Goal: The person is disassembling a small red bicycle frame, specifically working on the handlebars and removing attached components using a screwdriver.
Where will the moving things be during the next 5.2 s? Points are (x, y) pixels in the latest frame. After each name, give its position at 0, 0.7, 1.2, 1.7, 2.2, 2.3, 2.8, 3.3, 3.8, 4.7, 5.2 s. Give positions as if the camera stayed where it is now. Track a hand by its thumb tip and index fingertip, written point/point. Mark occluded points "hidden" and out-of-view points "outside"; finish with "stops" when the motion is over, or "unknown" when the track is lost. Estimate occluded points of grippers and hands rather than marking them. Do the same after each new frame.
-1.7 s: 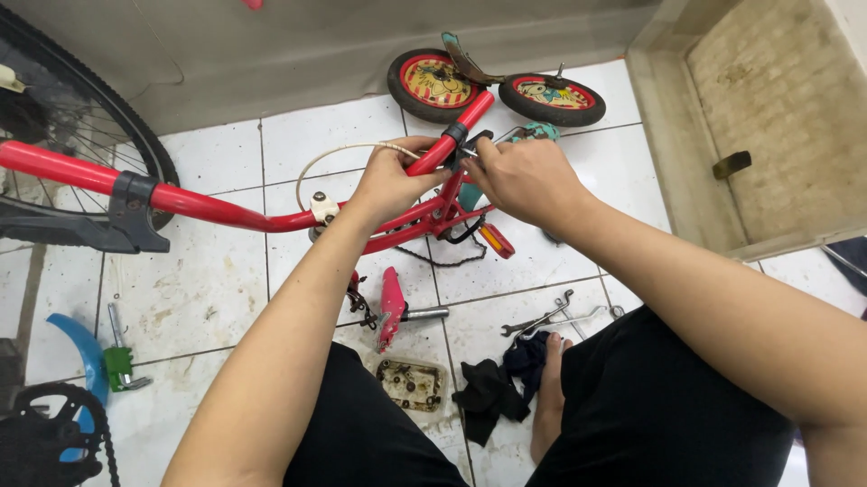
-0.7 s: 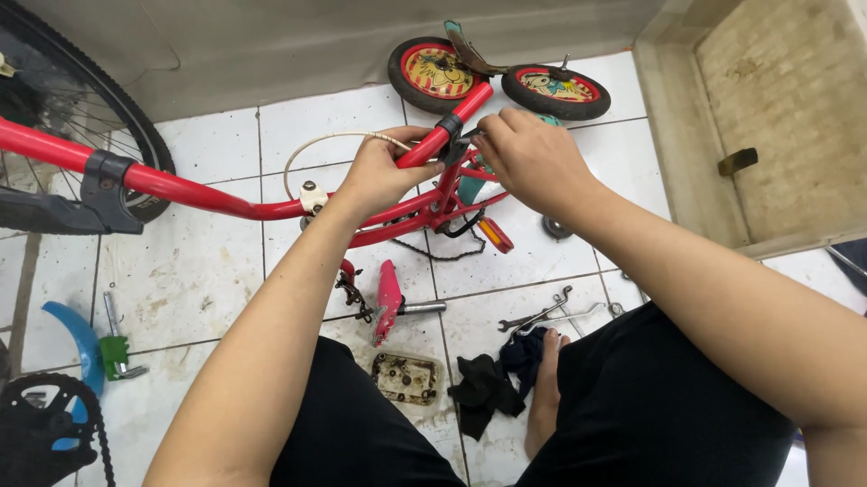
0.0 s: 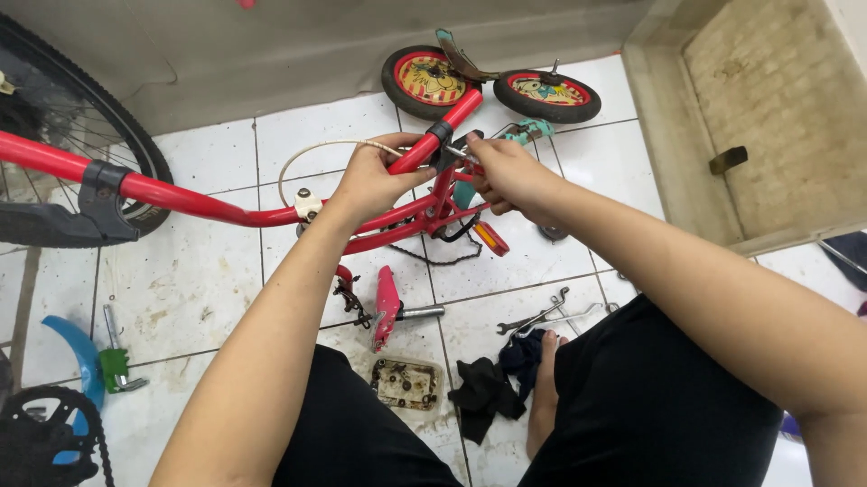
right hand: (473, 132)/(468, 156) (473, 126)/(468, 168) (470, 130)/(470, 161) (470, 134)/(468, 164) (469, 128)/(474, 172) (461, 140)/(482, 155) (470, 136)/(471, 168) (467, 125)/(476, 168) (461, 141)/(467, 162) (475, 119)/(471, 167) (455, 143)/(474, 149)

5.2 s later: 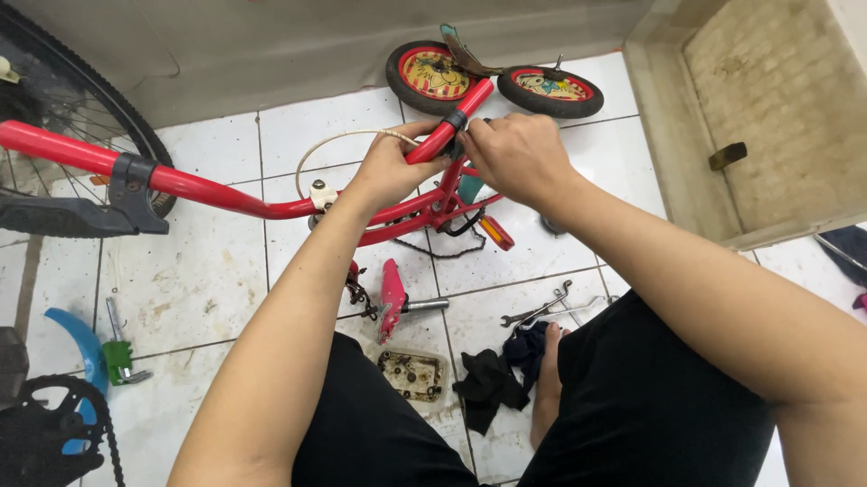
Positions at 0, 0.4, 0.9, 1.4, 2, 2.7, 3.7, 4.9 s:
red-handled screwdriver: (488, 147) (486, 146) (488, 150) (490, 154) (485, 147) (480, 139) (474, 139) (469, 143)
right hand: (465, 134)/(483, 140) (487, 110)/(475, 148) (467, 128)/(480, 127) (499, 113)/(475, 167) (469, 129)/(488, 139) (482, 112)/(469, 143) (481, 117)/(478, 100) (468, 146)/(463, 123)

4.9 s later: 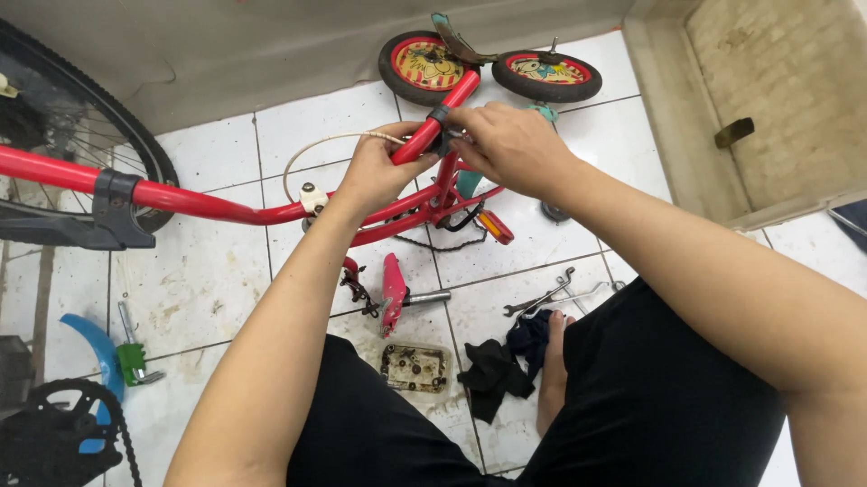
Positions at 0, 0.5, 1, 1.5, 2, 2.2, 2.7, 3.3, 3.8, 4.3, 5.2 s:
red-handled screwdriver: (461, 137) (470, 136) (461, 139) (467, 142) (472, 145) (467, 137) (474, 134) (472, 143) (469, 150) (482, 162) (476, 166)
left hand: (436, 166)/(429, 131) (439, 166)/(431, 131) (425, 169)/(425, 132) (430, 170)/(434, 139) (436, 163)/(430, 128) (430, 163)/(432, 135) (427, 159)/(433, 130) (436, 163)/(433, 129) (436, 171)/(432, 134) (439, 170)/(437, 137) (444, 183)/(445, 154)
right hand: (460, 141)/(453, 117) (486, 106)/(472, 105) (468, 123)/(463, 115) (463, 132)/(457, 118) (480, 118)/(461, 125) (477, 112)/(471, 111) (464, 119)/(464, 106) (469, 128)/(455, 119) (472, 131)/(470, 144) (495, 139)/(480, 145) (489, 158)/(479, 159)

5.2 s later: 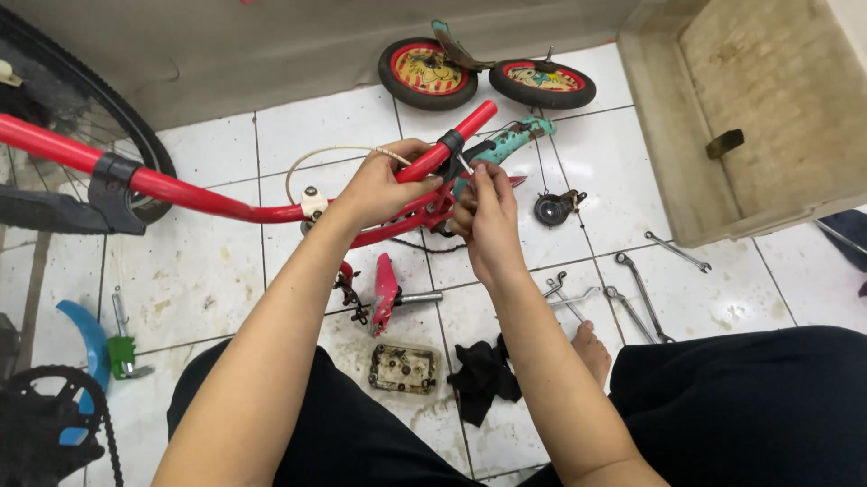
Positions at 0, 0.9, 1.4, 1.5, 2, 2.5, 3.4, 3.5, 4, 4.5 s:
red-handled screwdriver: (470, 172) (463, 180) (467, 182) (467, 183) (464, 175) (487, 181) (488, 182) (484, 178) (465, 163) (462, 181)
right hand: (482, 165)/(473, 166) (471, 183)/(458, 165) (478, 182)/(464, 167) (478, 182)/(463, 166) (472, 179)/(459, 163) (514, 159)/(489, 155) (516, 160)/(484, 151) (507, 161)/(480, 157) (473, 157)/(466, 147) (450, 190)/(453, 173)

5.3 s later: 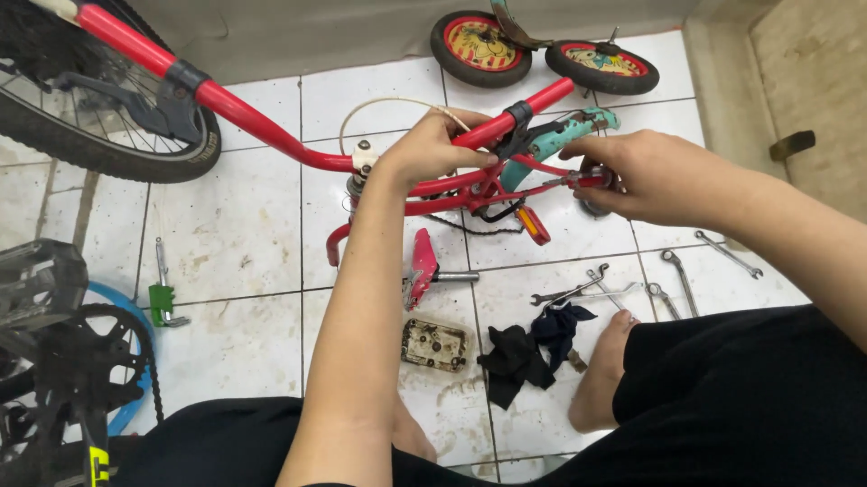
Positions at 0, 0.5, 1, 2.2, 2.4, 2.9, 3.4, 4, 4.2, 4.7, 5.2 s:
red-handled screwdriver: (583, 179) (572, 149) (546, 143) (558, 122) (553, 125) (552, 131) (557, 121) (557, 116) (551, 121) (555, 116) (547, 121)
left hand: (486, 163)/(497, 129) (474, 159)/(490, 127) (475, 158)/(489, 127) (496, 149)/(494, 114) (496, 153)/(495, 117) (495, 150)/(494, 112) (492, 149)/(491, 111) (493, 150)/(492, 109) (489, 147)/(492, 109) stops
right hand: (591, 196)/(571, 156) (576, 167)/(573, 137) (553, 155)/(554, 129) (547, 131)/(548, 122) (569, 98)/(535, 119) (543, 143)/(545, 113) (550, 126)/(548, 104) (577, 90)/(553, 102) (558, 121)/(552, 103) (553, 127)/(557, 109) (556, 133)/(554, 105)

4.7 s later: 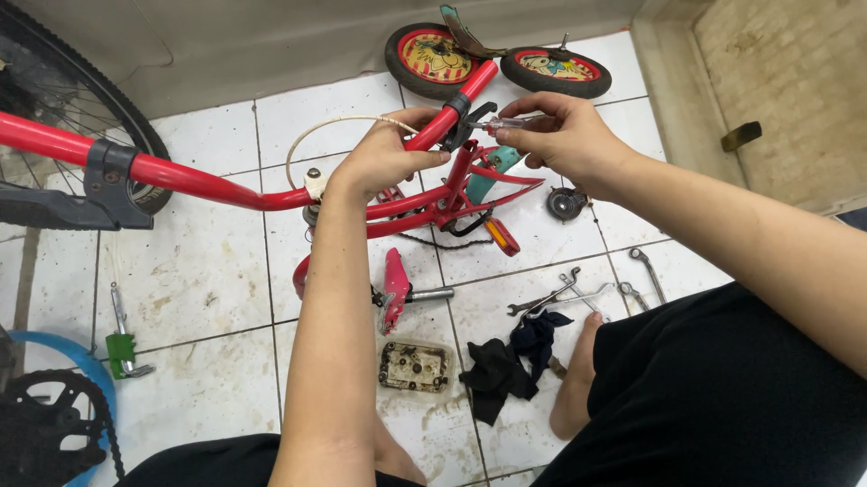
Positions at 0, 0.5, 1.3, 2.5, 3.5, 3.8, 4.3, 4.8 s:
right hand: (502, 137)/(505, 117) (505, 143)/(500, 114) (506, 129)/(495, 107) (512, 116)/(496, 123) (503, 133)/(504, 124) (512, 122)/(504, 116) (508, 134)/(505, 117) (515, 121)/(511, 105)

